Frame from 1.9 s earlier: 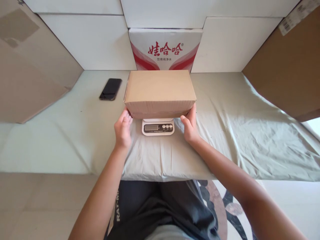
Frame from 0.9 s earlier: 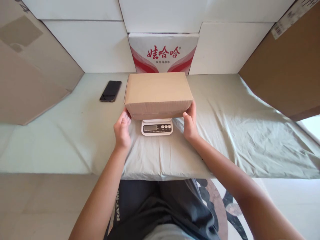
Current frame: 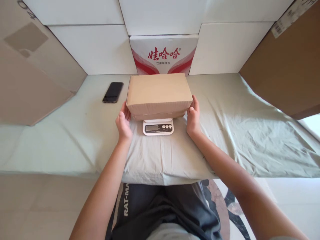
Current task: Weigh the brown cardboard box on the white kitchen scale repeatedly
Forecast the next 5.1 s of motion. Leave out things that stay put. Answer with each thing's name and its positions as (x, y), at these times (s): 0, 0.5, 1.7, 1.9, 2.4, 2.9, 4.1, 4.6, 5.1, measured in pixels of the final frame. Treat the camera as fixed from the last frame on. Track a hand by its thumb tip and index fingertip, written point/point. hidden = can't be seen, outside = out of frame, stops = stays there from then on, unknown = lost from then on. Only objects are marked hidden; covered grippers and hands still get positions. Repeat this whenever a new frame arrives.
brown cardboard box: (159, 97) (159, 97) (159, 97) (159, 97) (160, 97) (159, 97) (159, 81) stops
left hand: (119, 110)/(128, 101) (121, 111)/(131, 102) (122, 112)/(132, 105) (122, 113)/(132, 104) (121, 114)/(131, 103) (121, 116)/(130, 105) (132, 85)/(139, 84) stops
right hand: (188, 107)/(192, 95) (189, 108)/(189, 96) (189, 107)/(187, 97) (189, 107)/(187, 97) (188, 109)/(188, 96) (188, 108)/(182, 97) (179, 83)/(178, 81) (177, 86)/(175, 82) (175, 84)/(175, 77)

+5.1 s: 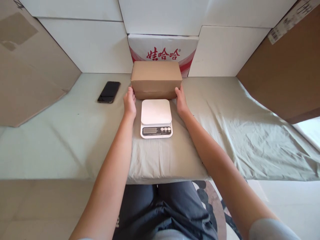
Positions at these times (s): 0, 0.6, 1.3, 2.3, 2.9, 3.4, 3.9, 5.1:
brown cardboard box: (157, 80) (157, 94) (157, 97) (156, 98) (156, 98) (156, 98) (156, 98) (156, 79)
left hand: (128, 85)/(135, 83) (117, 117)/(129, 107) (121, 116)/(129, 107) (111, 118)/(118, 103) (112, 118)/(121, 103) (112, 117)/(123, 103) (116, 116)/(126, 104) (124, 84)/(134, 80)
right hand: (174, 86)/(174, 78) (183, 113)/(181, 95) (183, 112)/(181, 95) (194, 110)/(196, 96) (191, 111)/(192, 98) (190, 111)/(190, 98) unknown

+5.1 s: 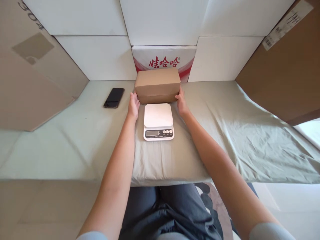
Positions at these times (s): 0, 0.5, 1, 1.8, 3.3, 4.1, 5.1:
brown cardboard box: (158, 85) (158, 87) (159, 87) (159, 100) (159, 103) stops
left hand: (128, 91)/(137, 87) (129, 90)/(139, 87) (131, 90)/(141, 88) (112, 120)/(137, 109) (105, 124)/(124, 105) (110, 123)/(124, 106) (116, 122)/(130, 107)
right hand: (174, 96)/(173, 86) (177, 92)/(172, 87) (175, 93)/(174, 85) (186, 115)/(181, 100) (193, 115)/(190, 100) (193, 114)/(188, 102) (192, 114)/(185, 102)

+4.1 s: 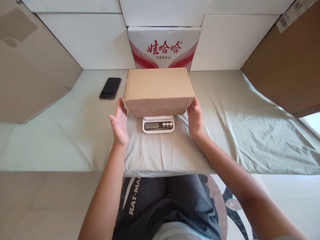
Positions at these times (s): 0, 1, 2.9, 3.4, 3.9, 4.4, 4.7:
brown cardboard box: (159, 93) (159, 93) (157, 76) (157, 75) (155, 66) (159, 85) (160, 90)
left hand: (106, 114)/(122, 96) (113, 113)/(128, 97) unknown
right hand: (195, 105)/(190, 92) (194, 105)/(186, 91) (178, 78)/(177, 76) (179, 78)/(176, 76) (178, 72)/(175, 62) (186, 107)/(185, 88) (185, 110)/(186, 91)

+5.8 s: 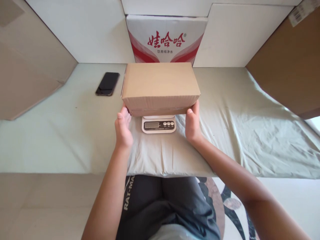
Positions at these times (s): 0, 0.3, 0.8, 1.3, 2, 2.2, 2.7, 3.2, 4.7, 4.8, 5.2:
brown cardboard box: (161, 90) (161, 90) (161, 90) (161, 90) (162, 89) (162, 78) (162, 69) (160, 72) (159, 87) (158, 87) (160, 90)
left hand: (117, 112)/(133, 98) (94, 114)/(108, 94) (107, 110)/(119, 96) (105, 115)/(123, 94) (116, 113)/(133, 96) (109, 100)/(129, 85) (126, 71)/(139, 70) (123, 74)/(138, 74) (111, 113)/(130, 99) (112, 112)/(131, 99) (117, 111)/(134, 100)
right hand: (188, 110)/(188, 91) (201, 104)/(200, 88) (204, 100)/(199, 91) (201, 101)/(196, 91) (194, 108)/(186, 91) (199, 101)/(190, 83) (181, 76)/(181, 63) (176, 81)/(176, 72) (182, 114)/(181, 95) stops

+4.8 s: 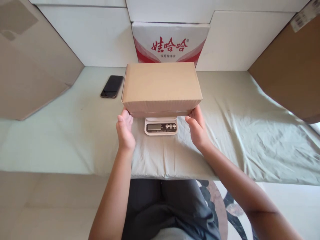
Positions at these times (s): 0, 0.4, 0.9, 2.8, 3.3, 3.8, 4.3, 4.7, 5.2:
brown cardboard box: (162, 91) (163, 93) (164, 92) (166, 59) (162, 75) (161, 76) (161, 72) (162, 78) (163, 92)
left hand: (117, 114)/(135, 102) (122, 113)/(137, 102) (114, 115)/(125, 99) (115, 71)/(137, 70) (126, 74)/(142, 77) (117, 79)/(134, 77) (123, 74)/(141, 74) (103, 95)/(137, 88) (114, 109)/(139, 102)
right hand: (184, 116)/(184, 98) (186, 115)/(185, 98) (195, 112)/(196, 94) (203, 70)/(187, 63) (190, 78)/(182, 74) unknown

